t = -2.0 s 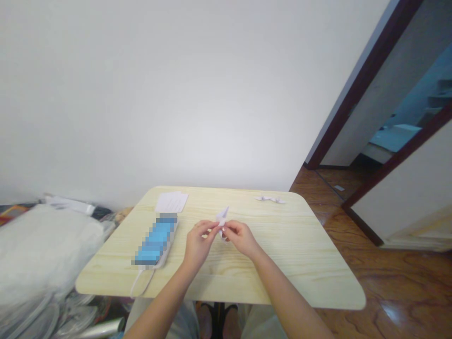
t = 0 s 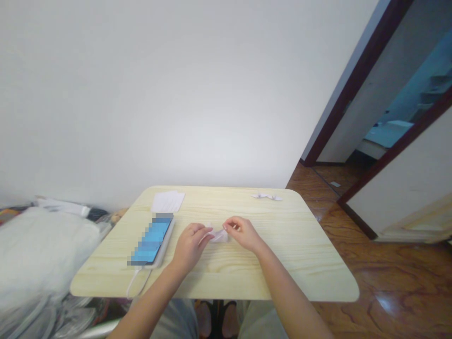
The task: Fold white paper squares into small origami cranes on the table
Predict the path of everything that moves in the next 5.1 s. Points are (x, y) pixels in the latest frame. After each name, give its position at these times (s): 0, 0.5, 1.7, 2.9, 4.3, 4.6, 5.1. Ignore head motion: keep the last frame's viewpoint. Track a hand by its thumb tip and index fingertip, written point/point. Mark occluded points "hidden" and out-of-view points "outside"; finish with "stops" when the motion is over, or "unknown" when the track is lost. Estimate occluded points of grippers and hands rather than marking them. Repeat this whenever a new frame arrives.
partly folded white origami paper: (219, 235) (213, 233) (215, 233) (214, 233) (209, 228) stops
right hand: (224, 227)/(223, 228) (220, 232)/(218, 232) (221, 230)/(220, 224) (216, 235)/(216, 231) stops

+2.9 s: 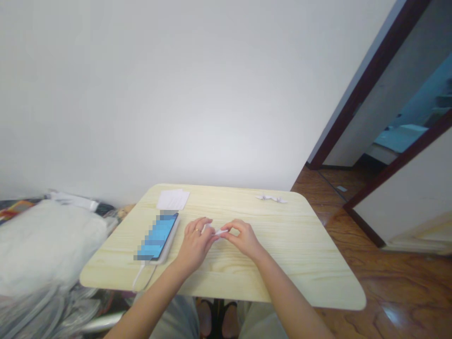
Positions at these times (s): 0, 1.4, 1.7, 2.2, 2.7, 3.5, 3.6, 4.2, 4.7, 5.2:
partly folded white origami paper: (219, 233) (214, 227) (215, 227) (217, 225) (216, 224) (219, 229) (219, 229) (220, 239) (215, 226) (223, 226)
left hand: (216, 236)/(214, 234) (211, 231)/(210, 225) (213, 233)/(211, 227) (213, 231)/(214, 228) (215, 231)/(213, 229) (215, 234)/(216, 233) (215, 233)/(216, 232) (214, 233)/(215, 235) (210, 222)/(210, 223) (217, 228)/(219, 225)

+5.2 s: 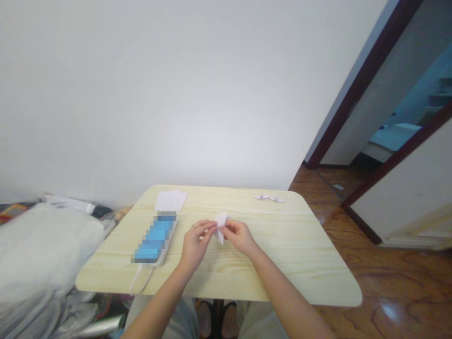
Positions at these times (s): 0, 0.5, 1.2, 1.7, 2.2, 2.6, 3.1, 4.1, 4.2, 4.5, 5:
partly folded white origami paper: (220, 227) (218, 233) (222, 238) (222, 238) (222, 240) (222, 240) (229, 242) (219, 231) (218, 231) (219, 229) (222, 232)
left hand: (214, 229)/(217, 225) (215, 228)/(217, 227) (217, 233)/(219, 234) (217, 233)/(218, 234) (219, 232)/(219, 233) (219, 233)/(219, 235) (223, 240)/(229, 236) (210, 226)/(210, 224) (210, 225)/(209, 224) (215, 228)/(215, 225) (216, 229)/(217, 228)
right hand: (220, 228)/(216, 230) (219, 232)/(214, 233) (227, 226)/(224, 225) (225, 227)/(224, 225) (224, 226)/(224, 227) (224, 227)/(223, 229) (230, 218)/(227, 223) (224, 240)/(226, 228) (224, 240)/(225, 227) (225, 232)/(223, 227) (224, 229)/(227, 221)

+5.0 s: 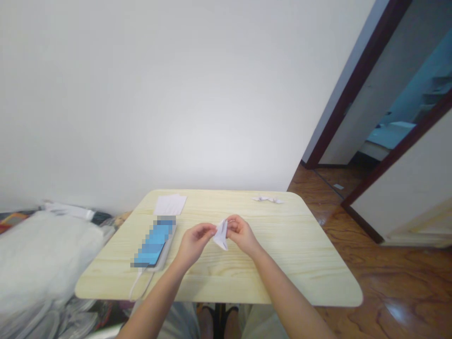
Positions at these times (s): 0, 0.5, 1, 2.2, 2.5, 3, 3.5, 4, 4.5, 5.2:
partly folded white origami paper: (221, 234) (223, 239) (220, 244) (223, 242) (224, 244) (221, 244) (221, 241) (221, 242) (217, 233) (217, 237)
left hand: (215, 231)/(216, 230) (218, 234)/(218, 230) (219, 235)/(219, 235) (220, 234)/(221, 237) (220, 237)/(222, 233) (219, 234)/(221, 236) (222, 238)/(221, 238) (222, 237)/(221, 241) (216, 229)/(217, 231) (217, 228)/(217, 229)
right hand: (223, 232)/(226, 223) (223, 233)/(225, 231) (222, 237)/(224, 232) (222, 232)/(224, 231) (223, 233)/(225, 232) (223, 234)/(223, 232) (221, 233)/(222, 234) (222, 232)/(224, 234) (218, 234)/(223, 234) (218, 236)/(218, 236)

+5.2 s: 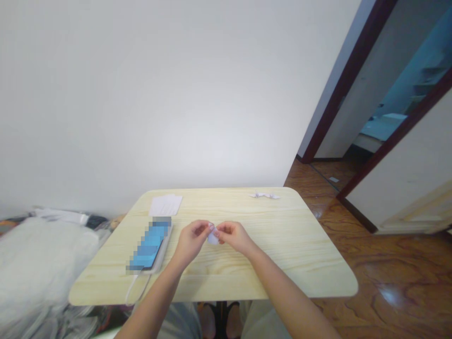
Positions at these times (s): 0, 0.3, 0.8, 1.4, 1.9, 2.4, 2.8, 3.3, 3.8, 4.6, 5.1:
left hand: (213, 227)/(212, 227) (212, 223)/(210, 227) (214, 225)/(212, 222) (210, 228)/(208, 230) (211, 232)/(207, 229) (212, 233)/(212, 229) (212, 233)/(212, 228) (213, 233)/(209, 231) (211, 230)/(208, 228) (202, 246)/(213, 239) (210, 239)/(212, 241)
right hand: (213, 235)/(214, 235) (211, 239)/(214, 241) (215, 232)/(216, 235) (216, 231)/(219, 227) (217, 230)/(222, 225) (218, 230)/(220, 226) (219, 232)/(218, 232) (215, 232)/(218, 232) (216, 232)/(217, 230) (216, 240)/(212, 241) (215, 234)/(213, 235)

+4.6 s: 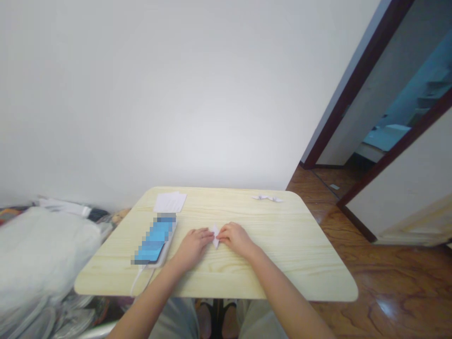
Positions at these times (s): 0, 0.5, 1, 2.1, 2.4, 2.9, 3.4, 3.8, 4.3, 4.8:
left hand: (206, 244)/(216, 238) (214, 238)/(215, 239) (214, 229)/(211, 234) (216, 247)/(222, 230) (215, 247)/(223, 233) (215, 248)/(223, 233) (214, 245)/(217, 233) (213, 240)/(216, 239) (212, 238)/(215, 238) (214, 236)/(214, 238)
right hand: (219, 239)/(215, 240) (218, 233)/(217, 234) (220, 230)/(223, 233) (219, 237)/(227, 231) (220, 238)/(227, 233) (226, 247)/(233, 239) (220, 245)/(218, 241) (219, 239)/(219, 239) (221, 238)/(220, 237) (221, 233)/(222, 236)

